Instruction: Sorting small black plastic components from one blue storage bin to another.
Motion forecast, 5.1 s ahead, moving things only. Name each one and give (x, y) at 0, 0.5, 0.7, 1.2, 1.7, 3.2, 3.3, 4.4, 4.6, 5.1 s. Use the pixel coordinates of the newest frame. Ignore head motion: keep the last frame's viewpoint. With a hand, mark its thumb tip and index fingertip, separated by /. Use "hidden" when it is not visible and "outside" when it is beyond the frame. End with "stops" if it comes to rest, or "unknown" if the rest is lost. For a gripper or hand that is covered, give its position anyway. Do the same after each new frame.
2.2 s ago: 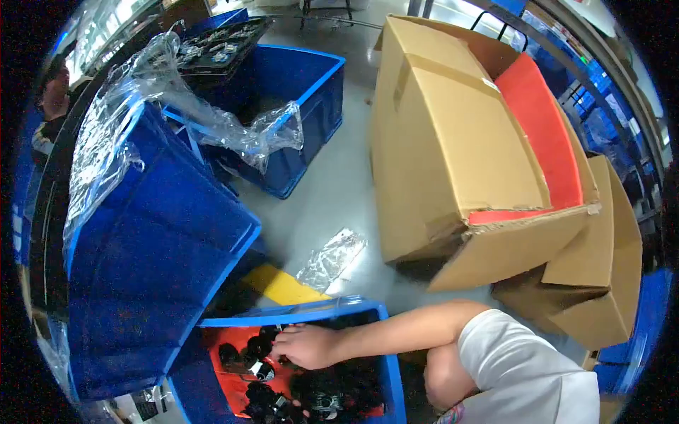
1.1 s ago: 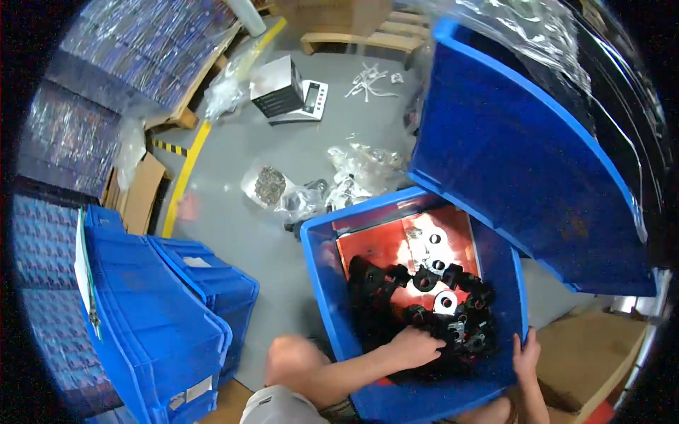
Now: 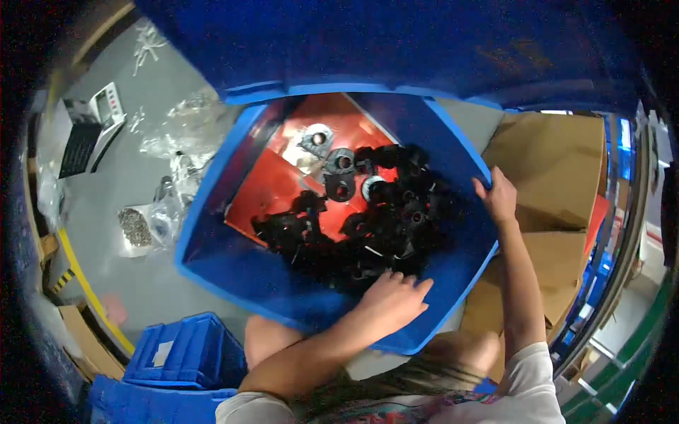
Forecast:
blue bin with red liner: (334, 212) (355, 209) (376, 214) (401, 231) (416, 238) (413, 218) (405, 211) (431, 241) (423, 240) (391, 222)
pile of small black plastic components: (361, 223) (377, 224) (379, 223) (368, 220) (376, 221) (328, 194) (328, 187) stops
empty open cardboard box: (509, 291) (509, 291) (509, 291) (509, 291) (509, 291) (509, 291) (509, 291) (551, 337) (546, 341) (541, 338)
left hand: (418, 307)/(423, 282) (369, 330)/(360, 318) (363, 332)/(363, 315) (344, 266)/(347, 237) (407, 282)/(411, 259) (386, 256)/(379, 247) (365, 252)/(359, 241) (401, 285)/(398, 265) (393, 285)/(390, 264) (355, 279)/(353, 256)
right hand: (475, 180)/(491, 179) (471, 181)/(488, 181) (470, 177)/(486, 176) (465, 177)/(479, 173) (459, 173)/(466, 166) (442, 163)/(447, 159) (436, 155)/(443, 150) (548, 315)/(538, 318) (533, 323)/(527, 328) (511, 348)/(510, 343)

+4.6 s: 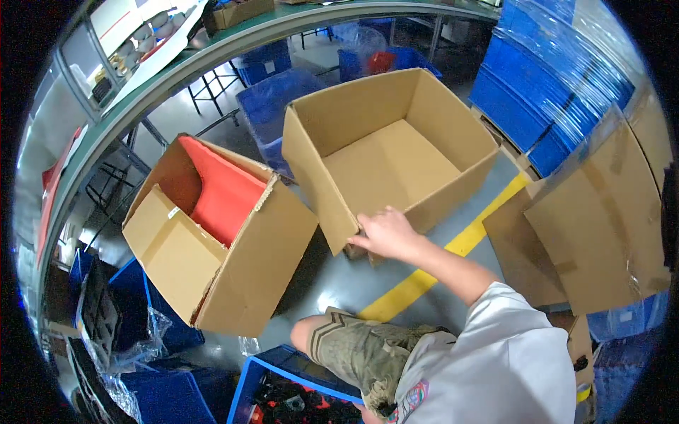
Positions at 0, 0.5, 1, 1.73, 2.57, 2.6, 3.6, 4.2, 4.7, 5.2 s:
blue bin with red liner: (300, 396) (303, 397) (304, 397) (298, 376) (303, 423) stops
empty open cardboard box: (387, 164) (382, 180) (384, 179) (370, 170) (366, 191) (363, 193) (336, 203) (329, 180) (219, 85) (219, 85)
left hand: (353, 384)/(338, 384) (359, 397)/(343, 398) (384, 408)/(367, 410) (374, 373)/(363, 367) (388, 375)/(367, 381) (388, 376)/(367, 381) (389, 383)/(371, 387) (439, 373)/(431, 372) (406, 376)/(401, 377) (389, 331)/(386, 334)
right hand: (354, 237)/(370, 227) (389, 284)/(394, 262) (392, 278)/(399, 264) (383, 273)/(395, 261) (400, 238)/(404, 222) (400, 239)/(405, 222) (405, 251)/(411, 237) (423, 253)/(417, 242) (278, 86)/(279, 96) (224, 71)/(229, 79)

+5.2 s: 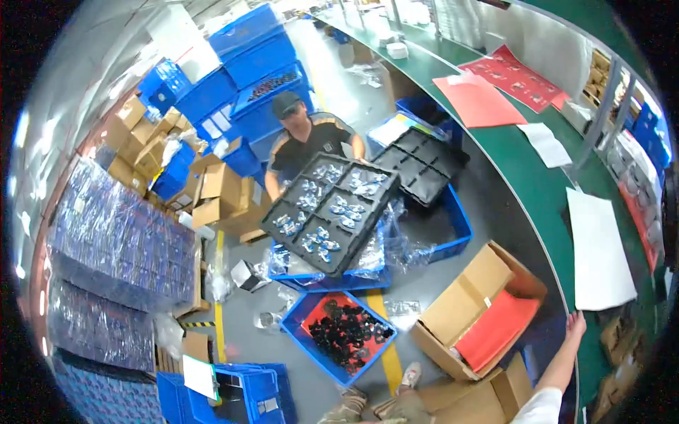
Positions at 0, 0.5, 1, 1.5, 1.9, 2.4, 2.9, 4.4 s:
large white sheet: (597, 252) (596, 243) (602, 244) (482, 223) (333, 215) (358, 202) (334, 186) (316, 199)
left hand: (391, 405)/(389, 401) outside outside (388, 416)/(388, 414) (403, 400)/(405, 397) (394, 381)/(397, 377) (359, 380)/(362, 376) (356, 374)/(359, 371)
right hand: (580, 308)/(576, 310) (579, 295)/(573, 297) (575, 295)/(578, 289) (465, 310)/(478, 292) (381, 267)/(387, 247) (380, 245)/(384, 223) (365, 253)/(371, 234) (472, 330)/(470, 325)

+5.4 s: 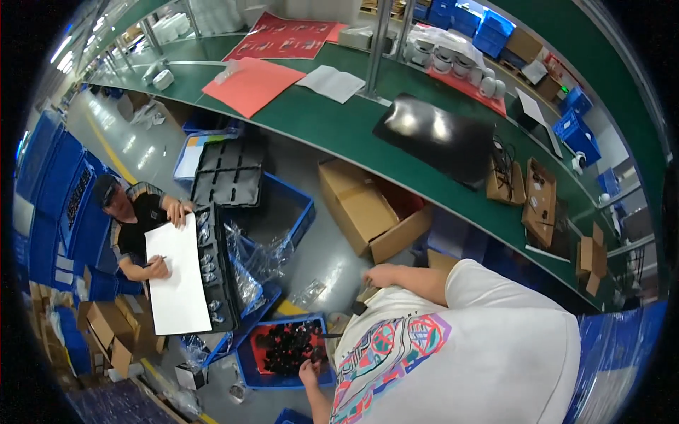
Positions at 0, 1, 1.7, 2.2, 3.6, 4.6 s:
left hand: (310, 361)/(310, 358) (355, 353)/(355, 351) (344, 378)/(342, 374) (346, 375)/(344, 371) (361, 346)/(357, 344) (377, 354)/(375, 353)
right hand: (372, 284)/(365, 281) (398, 191)/(391, 176) (430, 297)/(428, 295) (413, 287)/(409, 283) (311, 232)/(305, 235) (338, 261)/(334, 259)

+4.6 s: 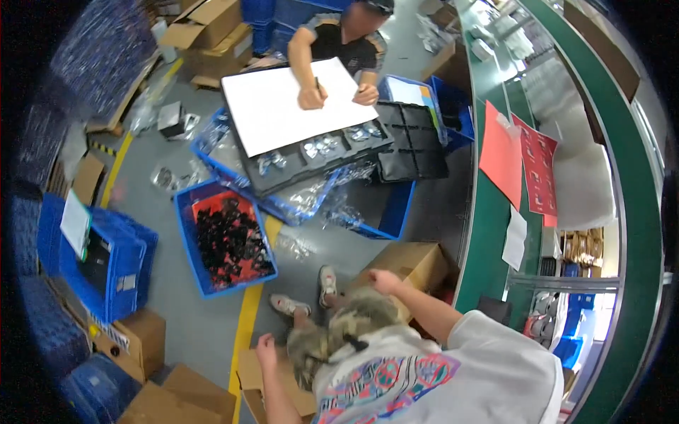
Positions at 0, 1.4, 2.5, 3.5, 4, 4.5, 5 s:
empty open cardboard box: (271, 387) (271, 387) (271, 387) (271, 387) (271, 387) (271, 387) (275, 412)
blue bin with gray liner: (373, 204) (357, 225) (339, 254) (330, 263) (328, 279) (329, 302) (326, 296)
left hand: (271, 340)/(270, 336) (265, 354)/(266, 357) (280, 299)/(282, 295) (251, 289)/(254, 278) (259, 285)/(262, 275) (281, 288)/(280, 286) (280, 289)/(278, 287)
right hand: (368, 281)/(366, 275) (326, 273)/(326, 269) (295, 306)/(297, 300) (299, 306)/(300, 300) (291, 319)/(291, 316) (291, 340)/(294, 336) (249, 385)/(253, 382)

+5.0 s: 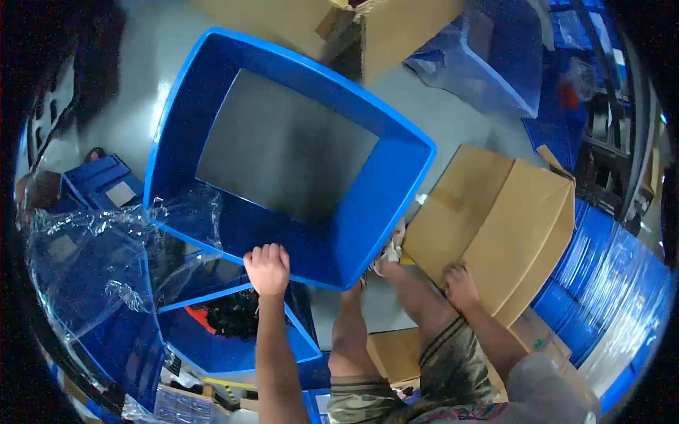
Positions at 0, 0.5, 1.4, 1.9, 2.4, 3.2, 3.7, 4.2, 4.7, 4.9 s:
empty open cardboard box: (493, 228) (497, 234) (517, 226) (552, 213) (547, 218) stops
blue bin with gray liner: (286, 157) (292, 165) (318, 164) stops
blue bin lined with a plastic bag: (483, 53) (483, 53) (483, 53) (483, 53) (523, 54) (499, 105) (532, 100) (538, 102) (544, 95) (536, 95)
left hand: (280, 248)/(278, 253) (286, 264)/(283, 262) (330, 267)/(331, 257) (417, 242)/(414, 235) (377, 295)/(373, 289) (481, 202)/(469, 192) (450, 239)/(432, 225) (525, 204)/(511, 186) (516, 175)/(498, 161) (518, 156)/(499, 145)
right hand: (450, 286)/(448, 276) (469, 274)/(466, 260) (523, 225)/(522, 226) (542, 202)/(561, 188) (479, 100)/(477, 96) (429, 159)/(432, 141) (524, 110)/(523, 95) (558, 136)/(556, 129) (536, 153)/(544, 136) (548, 138)/(554, 130)

